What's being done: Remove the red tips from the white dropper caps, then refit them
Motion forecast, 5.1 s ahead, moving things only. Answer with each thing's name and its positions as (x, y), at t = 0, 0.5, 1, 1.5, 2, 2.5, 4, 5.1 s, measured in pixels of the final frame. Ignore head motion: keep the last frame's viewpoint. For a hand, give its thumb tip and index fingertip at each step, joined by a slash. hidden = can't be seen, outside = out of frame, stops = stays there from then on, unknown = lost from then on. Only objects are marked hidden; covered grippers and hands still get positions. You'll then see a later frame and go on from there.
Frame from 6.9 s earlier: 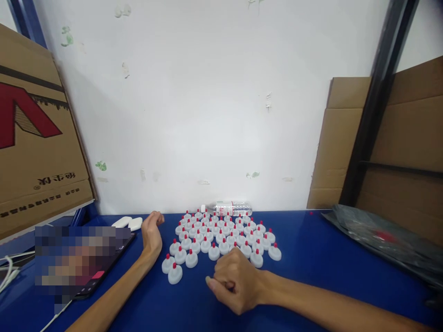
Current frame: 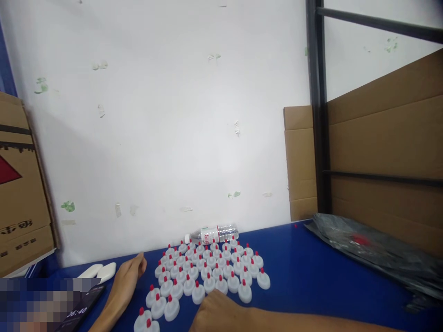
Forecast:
white dropper cap: (172, 310) (172, 310) (173, 307) (187, 305) (189, 306) (189, 305) (192, 306) hidden
left hand: (147, 249)/(139, 272) (167, 279)/(152, 298) (176, 288)/(163, 305) (183, 293)/(172, 315) (183, 294)/(176, 314) (186, 299)/(184, 312) (188, 300)/(183, 319) (187, 305)/(181, 311)
right hand: outside outside outside outside/(185, 297) (181, 328)/(186, 305) (183, 321)/(186, 303) (188, 321)/(190, 311) (189, 292)/(200, 309)

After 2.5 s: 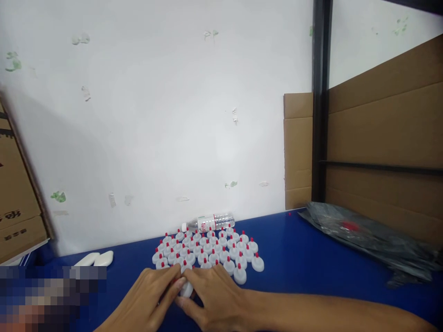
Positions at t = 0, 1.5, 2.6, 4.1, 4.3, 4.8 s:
white dropper cap: (186, 289) (189, 289) hidden (236, 297) (230, 321) (239, 301)
small red tip: hidden hidden hidden (197, 302) (200, 307) (204, 314)
left hand: (183, 283)/(181, 295) (185, 284)/(180, 301) (184, 289)/(178, 294) (194, 305)/(198, 311) (195, 310)/(203, 314) (199, 315)/(206, 318)
right hand: (180, 303)/(183, 287) (185, 303)/(187, 293) (186, 276)/(197, 291) (227, 297)/(227, 299) (226, 308)/(226, 311) (239, 284)/(231, 276)

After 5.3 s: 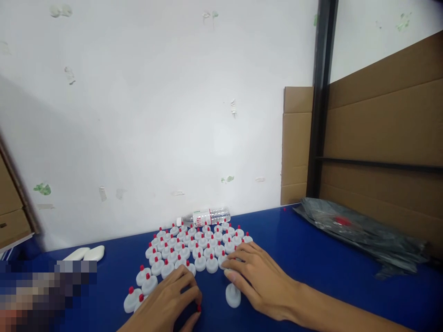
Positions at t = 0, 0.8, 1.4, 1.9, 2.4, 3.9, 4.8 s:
white dropper cap: (234, 267) (234, 263) (221, 302) (227, 308) (224, 318) (239, 277) (239, 277)
white dropper cap: (253, 257) (253, 257) (253, 257) (253, 257) (253, 257) hidden (243, 244)
small red tip: hidden hidden (219, 308) hidden hidden (205, 299) (203, 301)
small red tip: (252, 249) (252, 249) (252, 249) (252, 249) (252, 249) hidden (245, 240)
left hand: (191, 307)/(200, 310) (191, 301)/(202, 301) unknown
right hand: (228, 274)/(222, 274) (228, 275)/(222, 252) (223, 317)/(206, 313) (218, 327)/(209, 314) (219, 324)/(205, 331) (235, 261)/(230, 260) (243, 252)/(240, 242)

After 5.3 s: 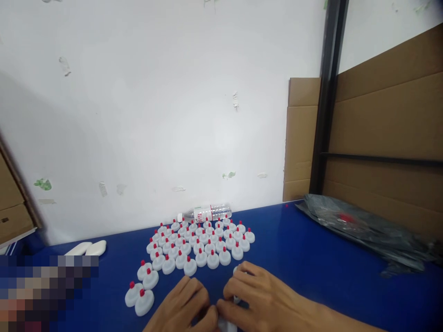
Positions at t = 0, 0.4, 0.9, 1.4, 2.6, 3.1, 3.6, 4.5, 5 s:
white dropper cap: (227, 324) (226, 298) (252, 246) (248, 262) stops
white dropper cap: (249, 236) (249, 236) hidden hidden (226, 311) (226, 315) (244, 233) hidden hidden
small red tip: (234, 254) (222, 270) (204, 296) hidden hidden hidden (206, 297) stops
small red tip: (249, 230) (249, 230) hidden hidden (213, 312) hidden hidden (195, 280) (197, 285)
right hand: (221, 312)/(226, 311) (229, 298)/(225, 290) (248, 246)/(247, 247) (251, 233)/(249, 236) outside/(224, 324) outside (250, 246)/(239, 245) (245, 241)/(254, 252) (239, 250)/(250, 262)

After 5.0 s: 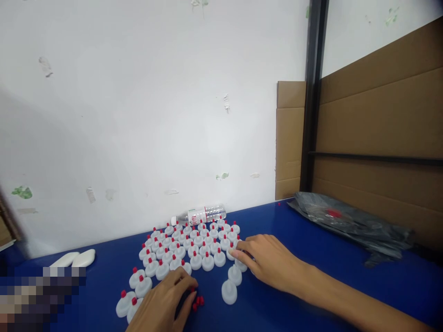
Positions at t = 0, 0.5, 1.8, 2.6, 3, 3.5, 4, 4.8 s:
white dropper cap: (241, 265) (248, 277) stops
white dropper cap: hidden hidden (234, 252) (231, 297) (243, 236) (245, 257) stops
small red tip: hidden hidden hidden hidden (189, 283) hidden hidden (185, 294)
left hand: (191, 290)/(198, 292) (194, 289)/(201, 292) (196, 290)/(200, 278) unknown
right hand: (234, 251)/(245, 262) (230, 254)/(243, 268) (228, 264)/(227, 248) (228, 324)/(229, 327) (242, 238)/(236, 238) (243, 244)/(240, 249) (238, 241)/(229, 236) (239, 236)/(234, 243)

